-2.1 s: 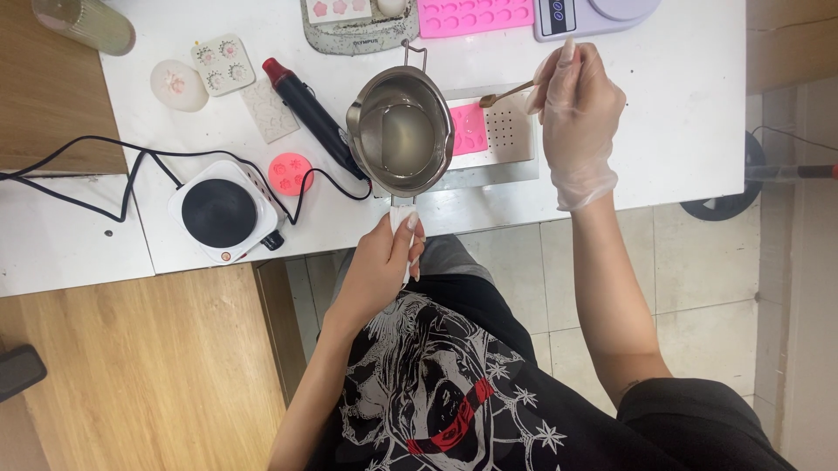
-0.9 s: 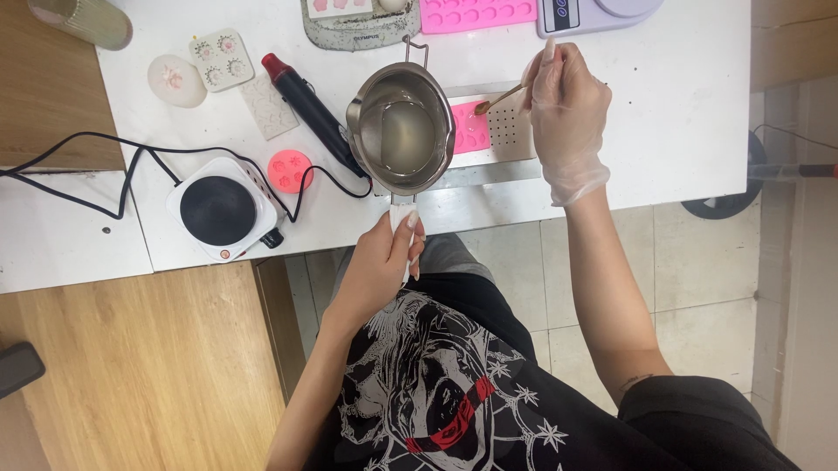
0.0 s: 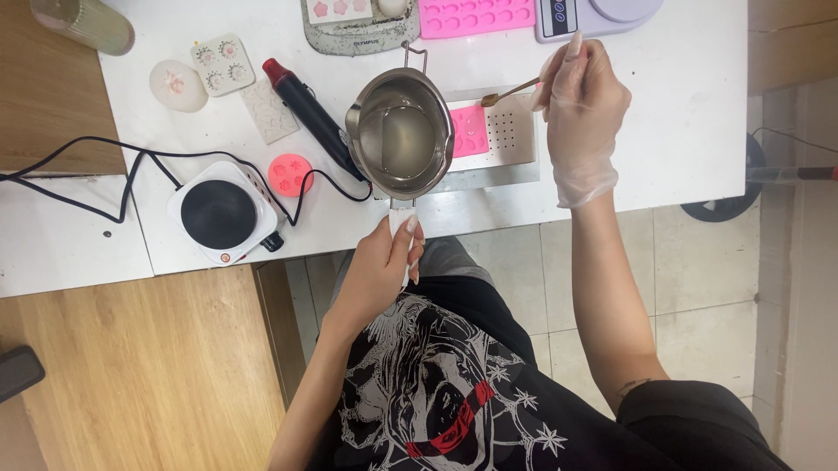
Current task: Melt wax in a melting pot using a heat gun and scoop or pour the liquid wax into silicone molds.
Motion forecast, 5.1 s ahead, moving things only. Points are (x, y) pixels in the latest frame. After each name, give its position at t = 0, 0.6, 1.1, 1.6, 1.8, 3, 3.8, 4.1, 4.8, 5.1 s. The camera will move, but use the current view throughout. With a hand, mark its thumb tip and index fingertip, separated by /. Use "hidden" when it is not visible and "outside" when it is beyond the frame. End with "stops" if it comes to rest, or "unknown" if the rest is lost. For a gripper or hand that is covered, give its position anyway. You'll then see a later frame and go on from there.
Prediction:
stainless steel melting pot: (401, 135) (396, 144) (388, 175) (376, 170) (379, 176) (385, 166) (371, 155) (375, 157) stops
small gold spoon: (519, 88) (532, 99) (476, 178) (487, 171) (480, 171) (442, 179) (499, 160) (500, 158) (486, 160) (486, 160)
left hand: (411, 220)/(415, 243) (410, 228)/(416, 253) (414, 257)/(427, 274) (410, 258)/(423, 276) (415, 262)/(430, 276) (411, 248)/(419, 266) (398, 234)/(409, 255) stops
right hand: (574, 42)/(550, 77) (643, 55)/(599, 85) (562, 174)/(524, 182) (574, 185)/(533, 184) (573, 176)/(529, 180) (518, 173)/(488, 185) (586, 157)/(551, 168) (585, 160)/(554, 169) (541, 182)/(528, 181) (537, 186)/(524, 184)

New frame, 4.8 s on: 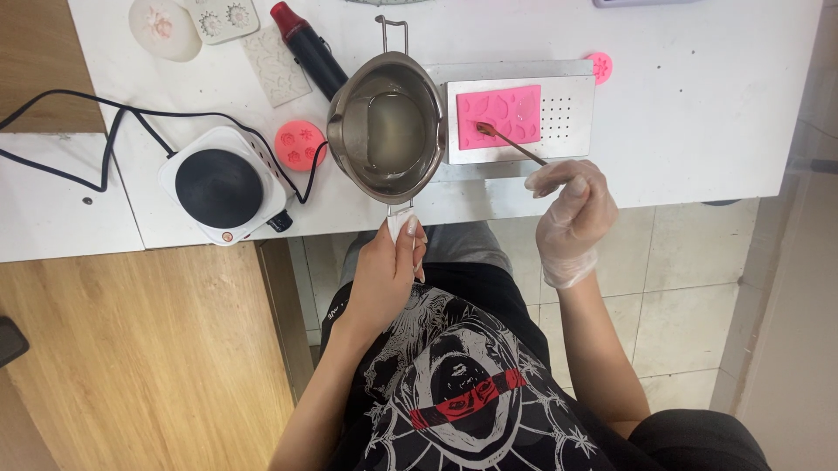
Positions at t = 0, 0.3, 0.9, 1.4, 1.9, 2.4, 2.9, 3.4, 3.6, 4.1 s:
stainless steel melting pot: (388, 130) (390, 128) (415, 128) (404, 121) (394, 121) stops
small gold spoon: (516, 145) (516, 146) (465, 153) (512, 142) (522, 139) (517, 140) (516, 143) (513, 139) stops
left hand: (411, 222)/(418, 241) (412, 220)/(419, 240) (430, 225)/(432, 244) (423, 217)/(427, 238) (416, 216)/(422, 236) stops
right hand: (580, 179)/(559, 172) (575, 184)/(554, 176) (553, 157)/(515, 164) (610, 145)/(567, 152) (617, 155)/(578, 158) (593, 163)/(565, 160) (590, 163)/(564, 161) (587, 160)/(560, 158) (584, 155)/(558, 155) (579, 154)/(553, 154)

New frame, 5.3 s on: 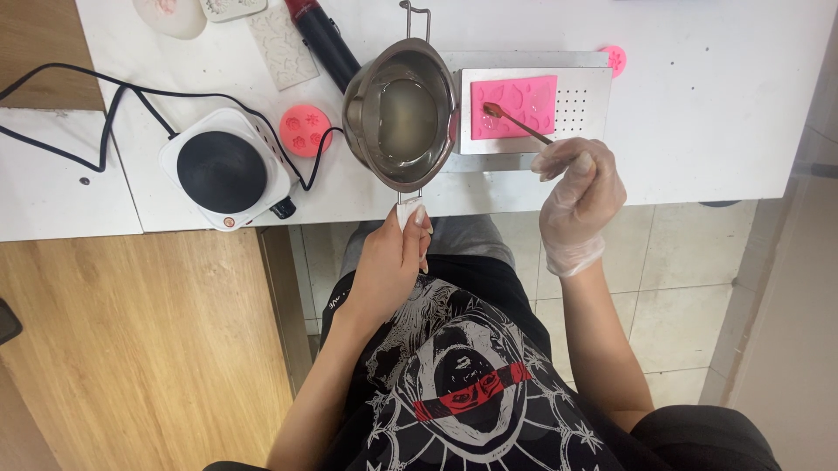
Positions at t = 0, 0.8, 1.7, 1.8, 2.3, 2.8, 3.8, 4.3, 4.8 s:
small gold spoon: (521, 124) (521, 139) (509, 131) (509, 131) (508, 131) (515, 130) (527, 137) (516, 141) (515, 141)
right hand: (585, 159)/(562, 153) (551, 183)/(548, 176) (542, 172)/(538, 165) (542, 175)/(539, 165) (545, 173)/(539, 168) (557, 177)/(549, 167) (576, 180)/(564, 169) (559, 179)/(550, 173) (558, 178)/(550, 170)

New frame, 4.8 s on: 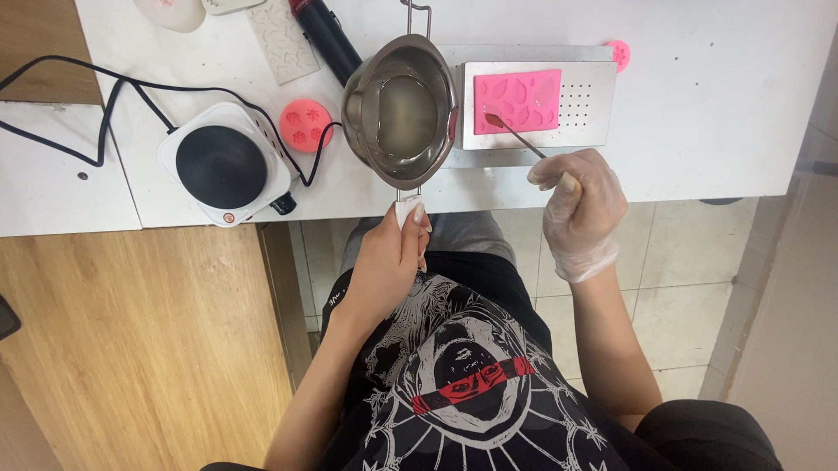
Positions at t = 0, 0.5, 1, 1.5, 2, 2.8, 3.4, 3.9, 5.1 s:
stainless steel melting pot: (402, 113) (404, 113) (402, 114) (401, 114) (402, 115) (402, 115) (405, 112) (411, 123) (469, 99)
small gold spoon: (517, 136) (518, 136) (519, 136) (536, 129) (531, 128) (529, 124) (559, 118) (500, 159) (535, 129)
left hand: (419, 210)/(422, 231) (419, 210)/(422, 230) (419, 210)/(422, 232) (417, 210)/(422, 232) (418, 210)/(422, 231) (417, 210)/(421, 231) (422, 209)/(426, 230) (424, 221)/(430, 238) (470, 200)/(467, 222)
right hand: (561, 174)/(553, 166) (562, 175)/(553, 169) (563, 176)/(554, 168) (584, 172)/(571, 163) (573, 170)/(563, 160) (573, 166)/(564, 157) (640, 177)/(608, 163) (595, 191)/(559, 181) (630, 130)/(584, 137)

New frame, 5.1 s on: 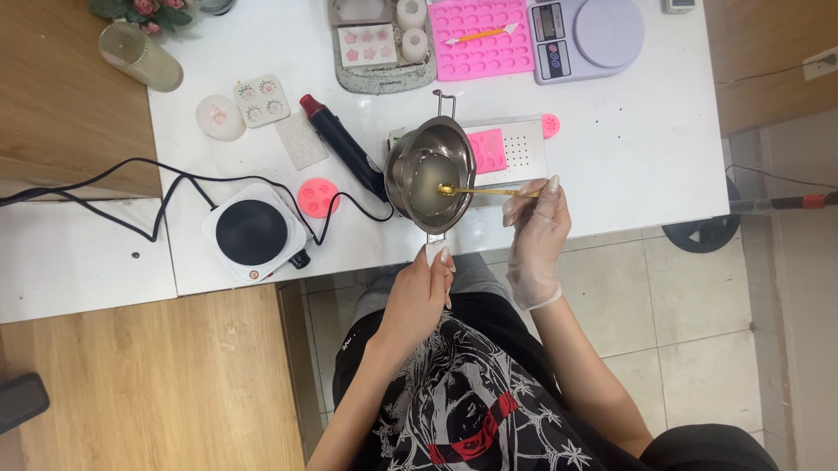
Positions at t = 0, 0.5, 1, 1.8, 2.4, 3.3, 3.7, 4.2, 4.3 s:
stainless steel melting pot: (431, 175) (413, 156) (395, 153) (398, 154) (423, 153) (405, 148) stops
small gold spoon: (487, 191) (511, 165) (499, 164) (496, 158) (474, 168) (492, 159) (485, 157) stops
left hand: (444, 250)/(447, 272) (430, 230)/(434, 252) (416, 228)/(421, 248) (417, 227)/(422, 249) (435, 229)/(438, 249) (421, 223)/(425, 246) stops
right hand: (558, 181)/(526, 192) (583, 160)/(549, 169) (568, 161)/(537, 171) (554, 163)/(532, 171) (539, 160)/(513, 171) (546, 163)/(526, 172) (527, 164)/(514, 168) stops

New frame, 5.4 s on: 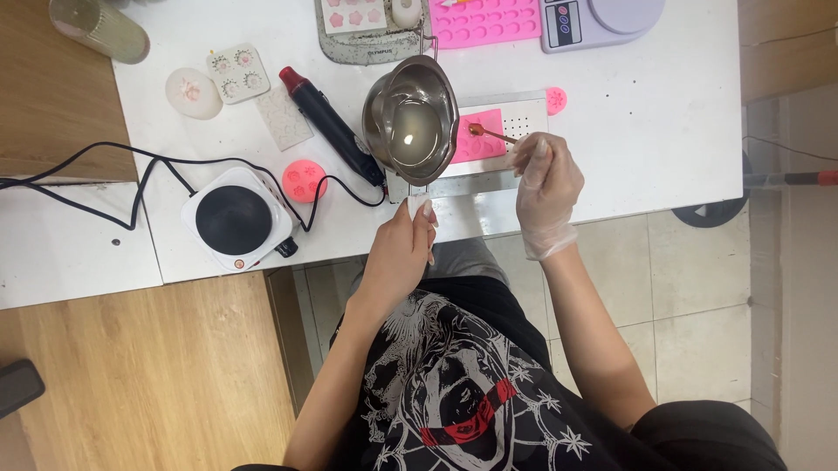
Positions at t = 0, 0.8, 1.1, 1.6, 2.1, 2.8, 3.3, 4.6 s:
right hand: (541, 138)/(526, 145) (532, 138)/(522, 147) (533, 137)/(522, 150) (529, 138)/(517, 147) (527, 138)/(516, 146) (525, 144)/(517, 149) (531, 142)/(522, 149) (592, 127)/(559, 138)

